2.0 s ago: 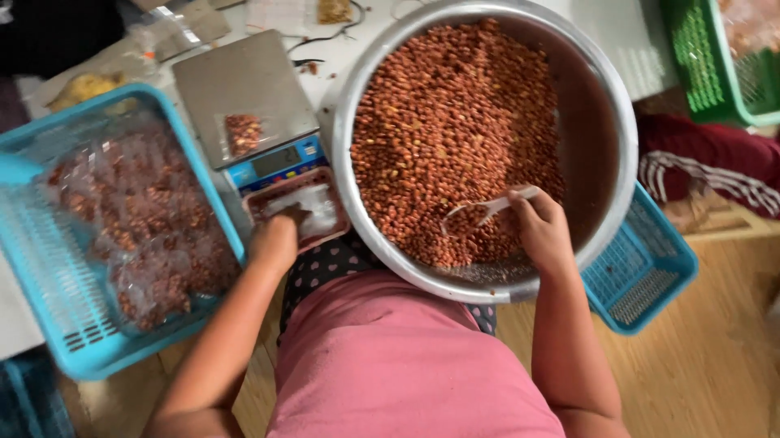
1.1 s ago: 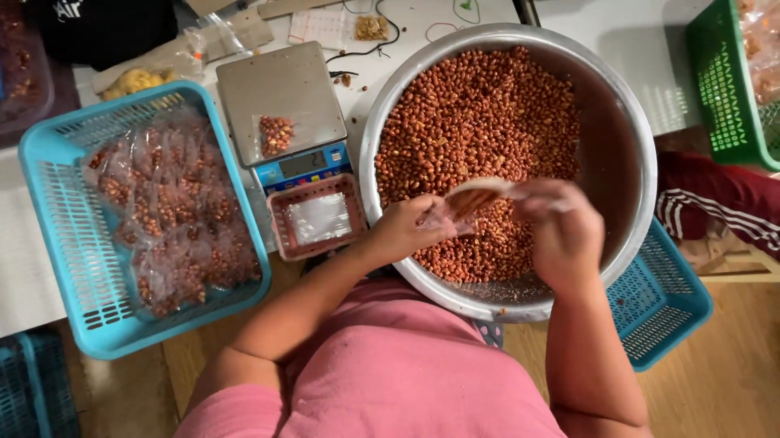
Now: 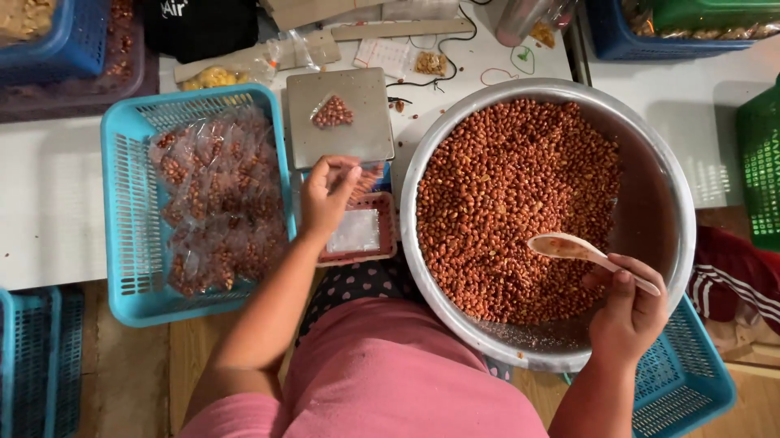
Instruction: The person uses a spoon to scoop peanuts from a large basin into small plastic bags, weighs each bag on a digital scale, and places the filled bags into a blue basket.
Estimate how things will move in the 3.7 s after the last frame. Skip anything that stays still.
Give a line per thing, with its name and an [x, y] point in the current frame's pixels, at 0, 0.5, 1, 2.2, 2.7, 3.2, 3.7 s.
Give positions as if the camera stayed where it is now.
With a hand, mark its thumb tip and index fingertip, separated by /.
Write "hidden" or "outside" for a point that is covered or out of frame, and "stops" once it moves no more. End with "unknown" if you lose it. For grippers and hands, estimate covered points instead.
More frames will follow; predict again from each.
white plastic spoon: [587, 254] [596, 267] [518, 296] [552, 285] [552, 287] [549, 286] [545, 284]
small clear peanut bag: [360, 183] [451, 252] [464, 266] [321, 127] stops
small clear peanut bag: [331, 113] [331, 113] [331, 113] [469, 254] [469, 259] [469, 271] [421, 196]
left hand: [357, 171]/[355, 167] [446, 235]/[446, 238] [467, 248]/[480, 246] [470, 246]/[474, 229] [466, 227]/[469, 238] [472, 240]/[491, 246] [414, 193]/[424, 195]
right hand: [627, 272]/[619, 263] [637, 281]/[626, 272] [545, 278]/[531, 292] [583, 280]/[571, 278] [584, 280]/[571, 279] [580, 280]/[568, 278] [577, 278]/[564, 277]

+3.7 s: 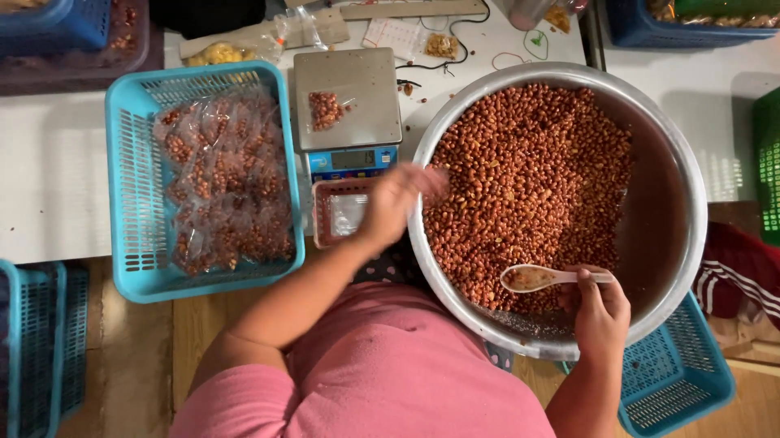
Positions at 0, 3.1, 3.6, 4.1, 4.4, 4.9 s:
white plastic spoon: [552, 277] [518, 283] [520, 284] [519, 285] [543, 281] [512, 253]
right hand: [585, 272]/[572, 271] [522, 286]/[522, 295] [524, 287]/[523, 295] [522, 297]/[519, 287] [558, 282]/[556, 277] [525, 243]/[518, 246]

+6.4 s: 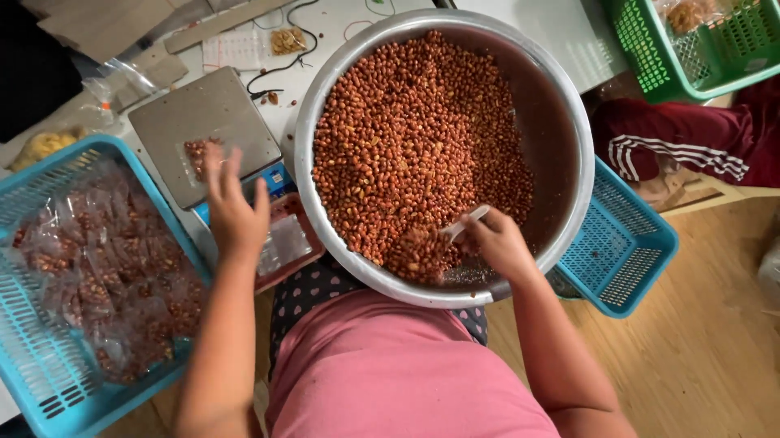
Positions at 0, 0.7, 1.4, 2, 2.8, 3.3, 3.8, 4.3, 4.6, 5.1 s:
white plastic spoon: [453, 230] [472, 205] [450, 195] [469, 220] [472, 213] [503, 201] [502, 208] [486, 197] [501, 241] [456, 235]
small clear peanut bag: [202, 158] [202, 158] [202, 158] [289, 196] [406, 248] [268, 198] hidden hidden hidden hidden
small clear peanut bag: hidden [270, 231] [408, 235] [201, 133] [172, 134] [172, 134] [205, 152] hidden hidden hidden
left hand: [262, 181]/[243, 163] [265, 221]/[277, 223] [417, 257]/[414, 236] [215, 131]/[209, 121] [416, 271]/[424, 220] [272, 190]/[280, 184] [185, 153]/[172, 132] [142, 280]/[155, 267] [269, 259]/[265, 241] [270, 243]/[274, 240]
right hand: [465, 217]/[460, 221] [492, 189]/[482, 190] [475, 180]/[466, 180] [494, 216]/[487, 210] [500, 206]/[490, 202] [533, 194]/[527, 194] [530, 198]/[525, 197] [515, 187]/[512, 189] [517, 225]/[512, 218] [468, 221]/[465, 226]

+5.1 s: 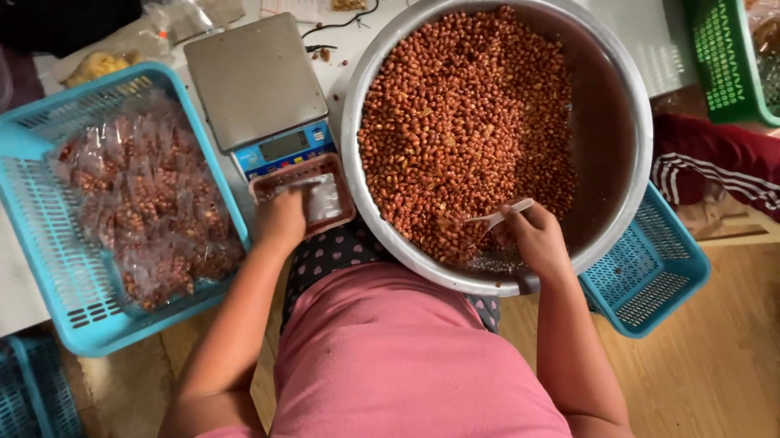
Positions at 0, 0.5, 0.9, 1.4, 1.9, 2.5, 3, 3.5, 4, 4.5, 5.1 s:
white plastic spoon: [490, 219] [532, 175] [530, 177] [493, 248] [476, 211] [493, 178] [519, 167] [532, 203] [517, 188] [499, 245] [502, 202]
small clear peanut bag: hidden [442, 211] [458, 210] [289, 106] [265, 106] [265, 106] [265, 106] [265, 106] [156, 214] hidden hidden
small clear peanut bag: hidden hidden hidden hidden hidden [384, 198] [439, 201] [239, 68] [238, 78] stops
left hand: [304, 196]/[308, 195] [448, 227]/[448, 213] [461, 231]/[468, 202] [297, 105]/[300, 100] [302, 220]/[306, 222] [401, 204]/[398, 191] [445, 210]/[450, 185] [294, 114]/[283, 91] [150, 210]/[156, 204] [298, 213]/[302, 199] [300, 165]/[312, 166]
right hand: [505, 207]/[500, 212] [566, 162]/[553, 163] [569, 168]/[556, 164] [508, 220]/[508, 224] [497, 197]/[491, 197] [527, 163]/[517, 163] [540, 183]/[531, 178] [565, 204]/[557, 198] [549, 185]/[545, 183] [518, 218]/[519, 227] [522, 188]/[512, 191]

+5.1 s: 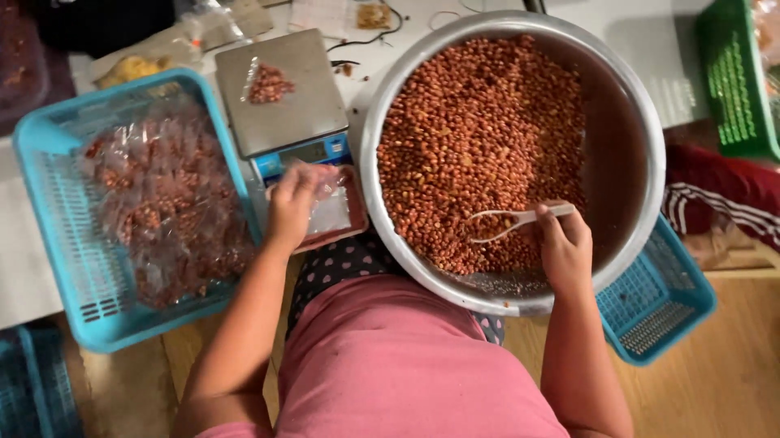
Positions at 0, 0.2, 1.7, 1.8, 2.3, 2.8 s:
white plastic spoon: [517, 220] [520, 215] [560, 204] [548, 200] [550, 223] [478, 229]
small clear peanut bag: [267, 84] [267, 84] [292, 186] [232, 196] hidden hidden
small clear peanut bag: [321, 185] [380, 208] [262, 120] stops
left hand: [321, 172]/[332, 174] [385, 199]/[387, 195] [258, 166]/[237, 148] [203, 203]/[195, 189] [215, 224]/[168, 203] [327, 216]/[327, 213]
right hand: [538, 208]/[528, 210] [548, 202]/[536, 203] [606, 217]/[596, 214] [592, 212]/[585, 202] [581, 229]/[564, 228] [490, 217]/[488, 223]

